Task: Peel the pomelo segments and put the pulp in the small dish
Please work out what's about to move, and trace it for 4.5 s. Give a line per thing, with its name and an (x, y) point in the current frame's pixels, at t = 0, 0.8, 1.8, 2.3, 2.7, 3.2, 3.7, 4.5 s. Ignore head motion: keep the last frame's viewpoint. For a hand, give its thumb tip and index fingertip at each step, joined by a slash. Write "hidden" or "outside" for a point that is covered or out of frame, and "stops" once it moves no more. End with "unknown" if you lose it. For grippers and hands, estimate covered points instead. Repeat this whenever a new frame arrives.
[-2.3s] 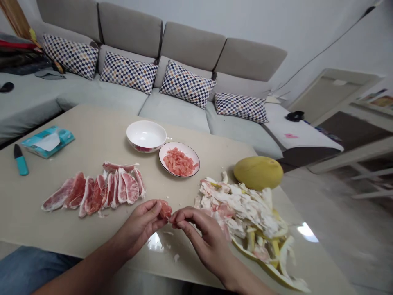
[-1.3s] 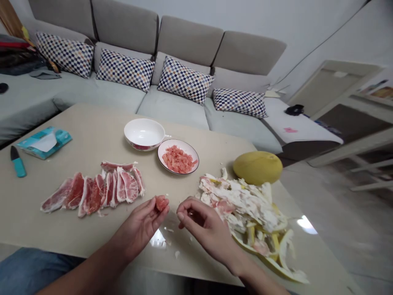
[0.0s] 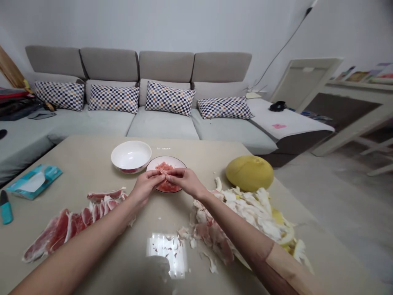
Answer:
chunk of pink pomelo pulp: (165, 174) (169, 175) (173, 164) (168, 172) stops
left hand: (167, 176)/(166, 172) (164, 175)/(164, 172) (172, 160)/(171, 160) unknown
right hand: (166, 177)/(164, 175) (174, 171)/(171, 175) (179, 167)/(175, 165) (168, 176)/(167, 169) (169, 172)/(166, 170) (173, 173)/(168, 173) (172, 175)/(172, 169) (171, 175)/(167, 175)

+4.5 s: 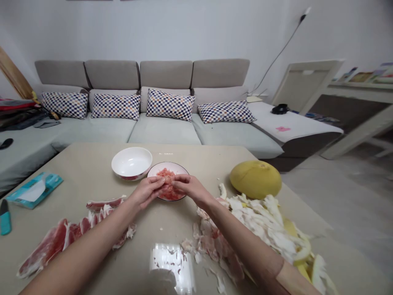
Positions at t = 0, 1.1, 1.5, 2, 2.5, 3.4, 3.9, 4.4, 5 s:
pink pomelo segment with white membrane: hidden (129, 228) (129, 228) (129, 228) (129, 228) (126, 217) (142, 266) outside outside
left hand: (167, 180)/(169, 180) (142, 181)/(152, 182) (141, 179)/(150, 179) (168, 172)/(167, 160) (169, 171)/(169, 165) (76, 228)/(82, 221) (134, 261)/(142, 246) (150, 269)/(165, 285) (160, 285)/outside
right hand: (171, 182)/(168, 182) (158, 212)/(159, 206) (158, 210)/(159, 203) (177, 186)/(178, 184) (193, 218)/(190, 222) (130, 226)/(134, 224) outside/(144, 274) outside outside/(163, 294)

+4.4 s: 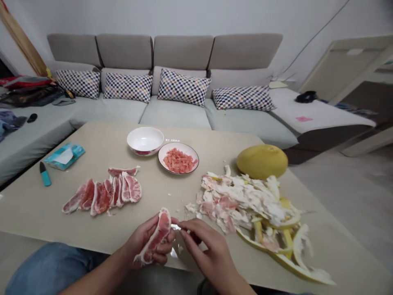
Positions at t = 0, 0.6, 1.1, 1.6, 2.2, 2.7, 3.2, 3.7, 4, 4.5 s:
pink pomelo segment with white membrane: (157, 235) (163, 252) (165, 254) (158, 241) (154, 234) (152, 229) (147, 223) (144, 219) (145, 220) (145, 222)
left hand: (163, 213)/(175, 223) (170, 224)/(180, 244) (173, 228)/(178, 238) (165, 217)/(170, 226) (159, 212)/(165, 221) (156, 207)/(162, 219) (151, 202)/(158, 214) (147, 200)/(151, 208) (148, 199)/(153, 207) (150, 201)/(156, 207)
right hand: (184, 232)/(175, 225) (177, 237)/(174, 227) (179, 235)/(176, 235) (170, 224)/(166, 219) (166, 214)/(164, 214) (164, 210)/(163, 212) (166, 194)/(166, 198) (182, 156)/(179, 157) (164, 186)/(161, 187) (157, 204)/(156, 208)

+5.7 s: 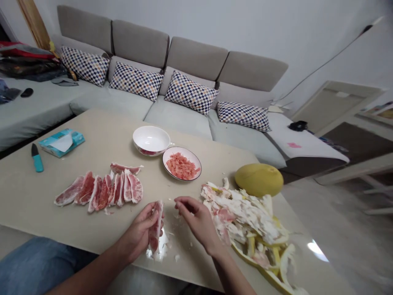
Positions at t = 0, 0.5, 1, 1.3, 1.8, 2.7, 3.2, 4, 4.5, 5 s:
pink pomelo segment with white membrane: (157, 225) (158, 231) (149, 215) (152, 224) (162, 233) (163, 228) (162, 223) (157, 225) (159, 214) (159, 223)
left hand: (160, 211)/(163, 207) (164, 218)/(163, 209) (151, 202)/(150, 196) (154, 206)/(160, 205) (164, 224)/(173, 214) (163, 232)/(173, 217) (162, 224)/(170, 214) (160, 219)/(164, 199) (162, 219)/(166, 201) (163, 220)/(168, 204)
right hand: (178, 203)/(174, 202) (169, 218)/(167, 221) (179, 221)/(180, 230) (216, 216)/(218, 227) (181, 219)/(174, 212) (173, 227)/(167, 228) (182, 218)/(181, 221) (214, 212)/(213, 206) (168, 216)/(163, 211) (171, 215)/(166, 214)

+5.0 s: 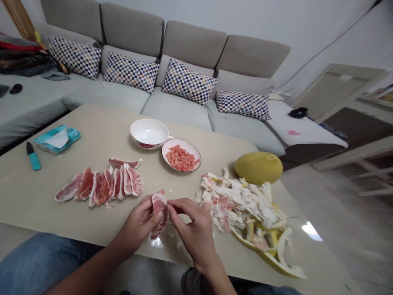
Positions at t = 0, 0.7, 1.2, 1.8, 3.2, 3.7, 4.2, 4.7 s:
pink pomelo segment with white membrane: (159, 215) (154, 221) (152, 221) (154, 220) (153, 227) (149, 218) (152, 215) (150, 207)
left hand: (163, 212)/(168, 196) (157, 201)/(168, 206) (157, 201)/(165, 207) (158, 202)/(162, 197) (166, 208)/(169, 212) (158, 201)/(164, 194) (155, 197)/(161, 194) (155, 203)/(142, 187)
right hand: (172, 207)/(166, 205) (178, 206)/(171, 207) (167, 210)/(161, 207) (162, 210)/(156, 208) (184, 211)/(181, 214) (233, 197)/(231, 193) (203, 210)/(200, 203) (167, 226)/(164, 218)

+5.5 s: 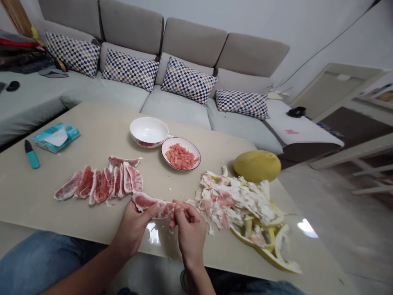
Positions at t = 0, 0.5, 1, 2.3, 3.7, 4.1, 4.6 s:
pink pomelo segment with white membrane: (155, 206) (144, 195) (149, 199) (156, 201) (155, 208) (154, 206) (152, 206)
left hand: (162, 203)/(157, 203) (153, 196)/(146, 193) (153, 196)/(148, 192) (154, 198)/(158, 193) (152, 197)/(155, 190) (150, 193)/(151, 188) (152, 196)/(150, 193)
right hand: (177, 205)/(173, 204) (229, 200)/(228, 193) (221, 201)/(221, 197) (196, 199)/(190, 205) (233, 199)/(232, 192) (160, 222)/(157, 220) (164, 221)/(160, 226)

